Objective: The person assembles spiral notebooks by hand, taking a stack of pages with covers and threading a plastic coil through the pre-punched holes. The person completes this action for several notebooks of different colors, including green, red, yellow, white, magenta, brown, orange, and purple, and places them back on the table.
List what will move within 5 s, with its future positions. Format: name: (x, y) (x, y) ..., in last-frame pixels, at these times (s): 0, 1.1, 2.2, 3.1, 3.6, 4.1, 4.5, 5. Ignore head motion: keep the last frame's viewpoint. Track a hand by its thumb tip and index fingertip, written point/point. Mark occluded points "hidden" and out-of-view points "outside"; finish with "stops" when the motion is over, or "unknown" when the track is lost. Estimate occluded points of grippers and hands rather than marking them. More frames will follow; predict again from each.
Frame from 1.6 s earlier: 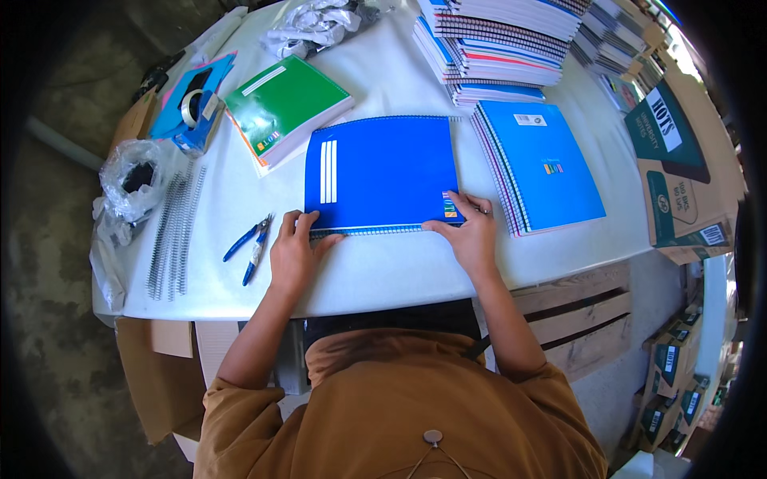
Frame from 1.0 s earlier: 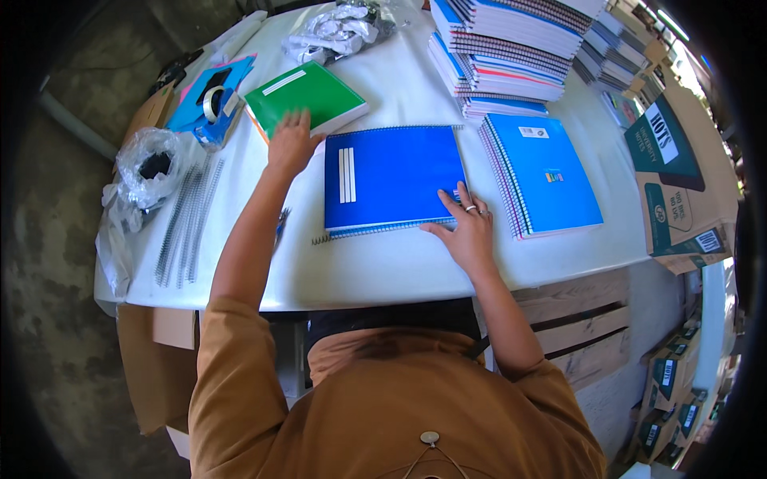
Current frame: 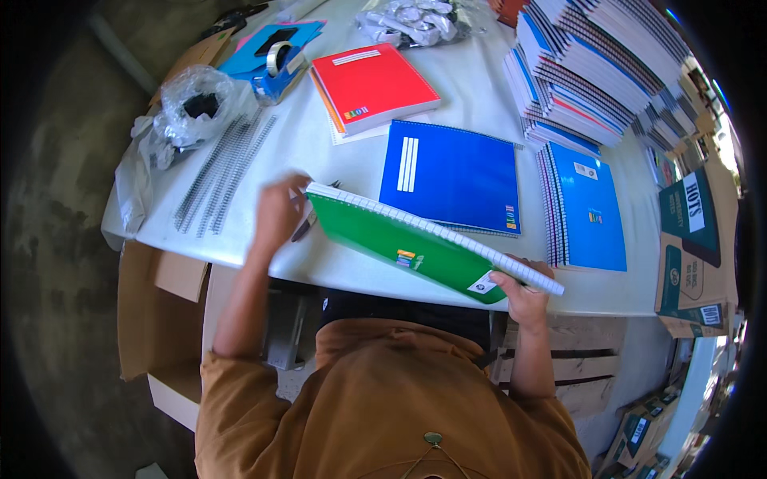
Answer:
green notebook: (413, 248) (429, 232) (431, 249) (432, 246) (426, 246) (422, 256) stops
black spiral coil: hidden (316, 161) (297, 185) (322, 174) (307, 171) (263, 164) (256, 181) (255, 177)
left hand: (302, 196)/(307, 186) (308, 163)/(304, 180) (330, 194)/(337, 165) (335, 158)/(324, 119) (328, 201)/(323, 160) (338, 215)/(255, 161) (366, 272)/(333, 204) (378, 293)/(326, 198)
right hand: (492, 274)/(493, 259) (503, 257)/(505, 241) (498, 268)/(497, 249) (501, 274)/(499, 253) (488, 277)/(487, 254) (470, 289)/(472, 267) (475, 284)/(477, 261) (469, 295)/(469, 274)

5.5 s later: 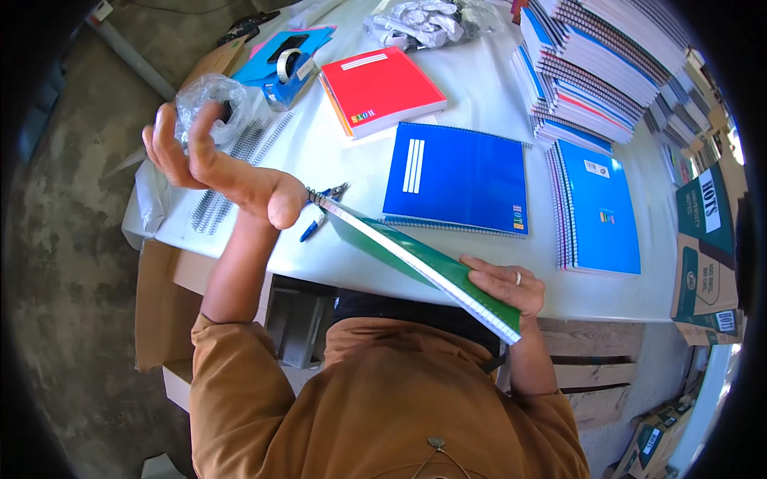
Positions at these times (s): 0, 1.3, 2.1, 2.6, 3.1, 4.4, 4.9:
green notebook: (417, 257) (427, 272) (428, 265) (422, 252) (414, 264) (347, 217) (493, 157)
black spiral coil: (312, 195) (274, 178) (320, 191) (336, 182) (354, 226) (343, 199) (486, 148)
left hand: (325, 174)/(233, 109) (388, 280)/(333, 185) (366, 286)/(293, 172) (414, 342)/(421, 265) (414, 345)/(421, 264) (490, 271)/(513, 258) (373, 137)/(388, 114)
right hand: (471, 293)/(470, 272) (463, 298)/(464, 271) (462, 288)/(459, 262) (467, 291)/(466, 255) (441, 291)/(447, 256) (451, 269)/(451, 248) (574, 175)/(581, 164)

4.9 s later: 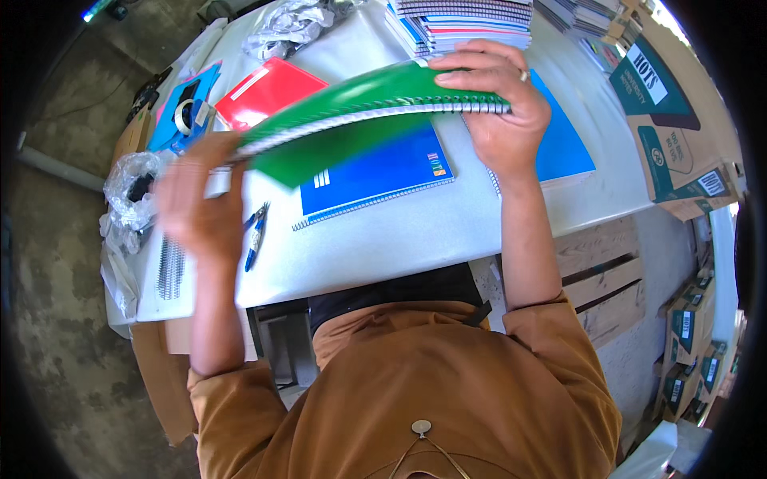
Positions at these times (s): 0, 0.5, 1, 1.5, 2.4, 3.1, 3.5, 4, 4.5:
green notebook: (354, 122) (349, 151) stops
red notebook: (268, 93) (266, 99) (262, 74) (283, 234) (346, 237) (341, 224) (344, 217) (344, 217) (344, 225)
black spiral coil: (360, 115) (360, 205) stops
black spiral coil: hidden hidden hidden hidden hidden (159, 240) (192, 210) (222, 220) (188, 232)
left hand: (241, 161)/(236, 137) (264, 129)/(253, 117) (239, 106)/(236, 97) (191, 311)/(180, 287) (283, 265)/(285, 248) (155, 209)/(158, 206) (181, 218)/(203, 229) (204, 208)/(222, 237) (214, 232)/(207, 225)
right hand: (450, 97)/(443, 81) (436, 195)/(433, 174) (444, 189)/(441, 165) (432, 184)/(428, 144) (404, 239)/(390, 207) (421, 210)/(406, 191) (422, 205)/(417, 177) (425, 209)/(417, 185) (427, 212)/(417, 191)

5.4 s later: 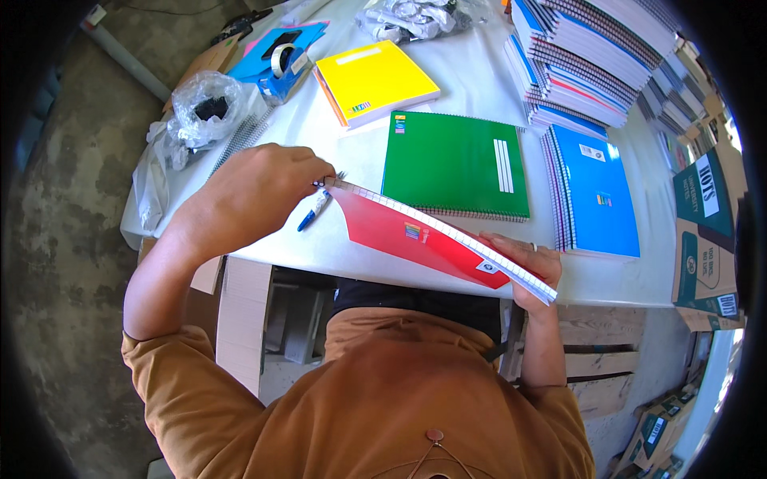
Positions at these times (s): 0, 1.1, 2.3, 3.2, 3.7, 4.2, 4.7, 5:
red notebook: (424, 237) (415, 242) (407, 237) (407, 247) (419, 262) (410, 232) (403, 221) (394, 212)
black spiral coil: (321, 183) (267, 172) (293, 174) (317, 177) (403, 216) (372, 204) (418, 192) (420, 185)
left hand: (320, 179)/(326, 152) (380, 278)/(328, 201) (388, 292)/(344, 201) (408, 339)/(416, 274) (447, 277)/(367, 140) (461, 325)/(480, 290) (464, 369)/(499, 281) (508, 282)/(520, 238)
right hand: (504, 264)/(494, 239) (471, 278)/(472, 249) (464, 278)/(466, 246) (450, 280)/(454, 243) (450, 284)/(441, 256) (449, 275)/(458, 239) (458, 269)/(465, 227) (458, 268)/(464, 239)

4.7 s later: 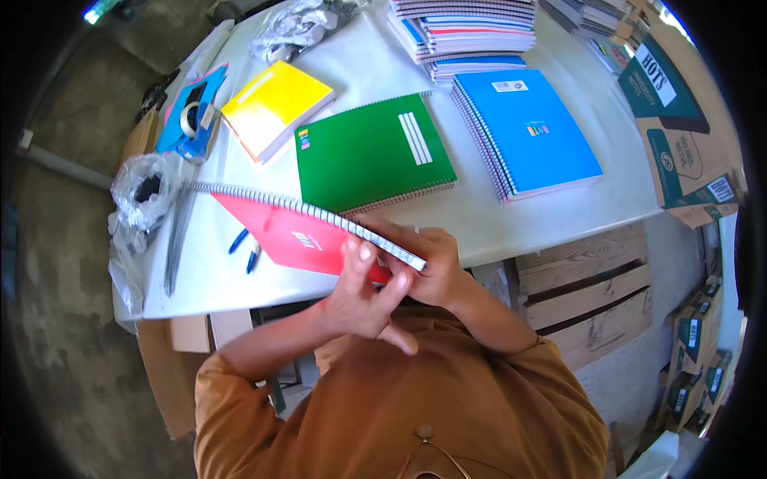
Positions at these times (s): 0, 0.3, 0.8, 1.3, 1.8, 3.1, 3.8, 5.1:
red notebook: (307, 236) (297, 230) (337, 282) (345, 71) (375, 148) hidden (352, 149) (352, 149)
yellow notebook: (276, 108) (276, 108) (276, 108) (276, 108) (276, 108) (257, 146) (334, 233) (309, 221)
black spiral coil: (300, 207) (297, 201) (237, 241) (330, 132) (367, 99) hidden (358, 102) (358, 102)
left hand: (417, 360)/(405, 267) (423, 262)/(410, 214) (378, 263)/(367, 247) (310, 154)/(310, 128) (315, 175)/(308, 179) (151, 256)/(148, 224) (287, 258)/(285, 243) (199, 213)/(216, 240)
right hand: (376, 263)/(360, 222) (377, 262)/(370, 232) (350, 264)/(333, 241) (463, 106)/(471, 100) (446, 128)/(444, 134) (408, 145)/(391, 111) (388, 229)/(371, 191) (409, 200)/(396, 175)

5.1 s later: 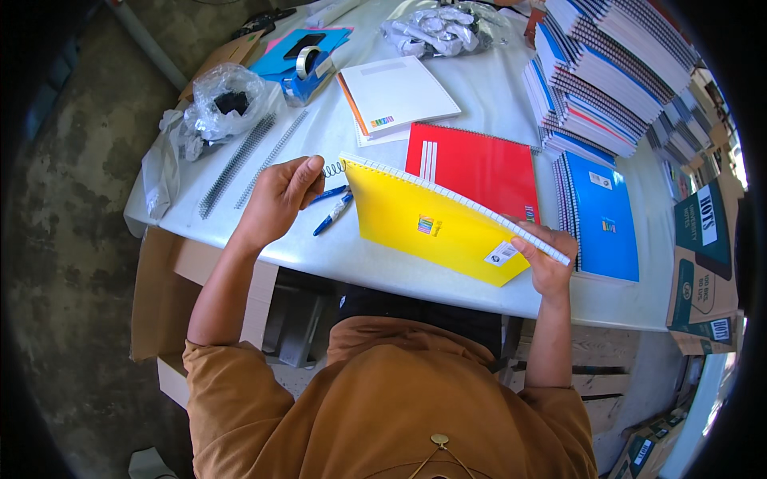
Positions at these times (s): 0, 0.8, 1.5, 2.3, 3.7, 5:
yellow notebook: (436, 222) (441, 226) (439, 236) (442, 250) (445, 251) (444, 271)
black spiral coil: (328, 170) (332, 165) (341, 173) (310, 170) (337, 180) (386, 227)
left hand: (320, 157)/(315, 193) (346, 160)/(357, 130) (339, 180)/(334, 160) (377, 234)/(324, 167) (388, 280)/(383, 199) (387, 251)/(387, 154)
right hand: (514, 243)/(516, 218) (510, 254)/(512, 231) (509, 288)/(500, 240) (486, 281)/(486, 257) (489, 284)/(492, 259) (470, 280)/(460, 255)

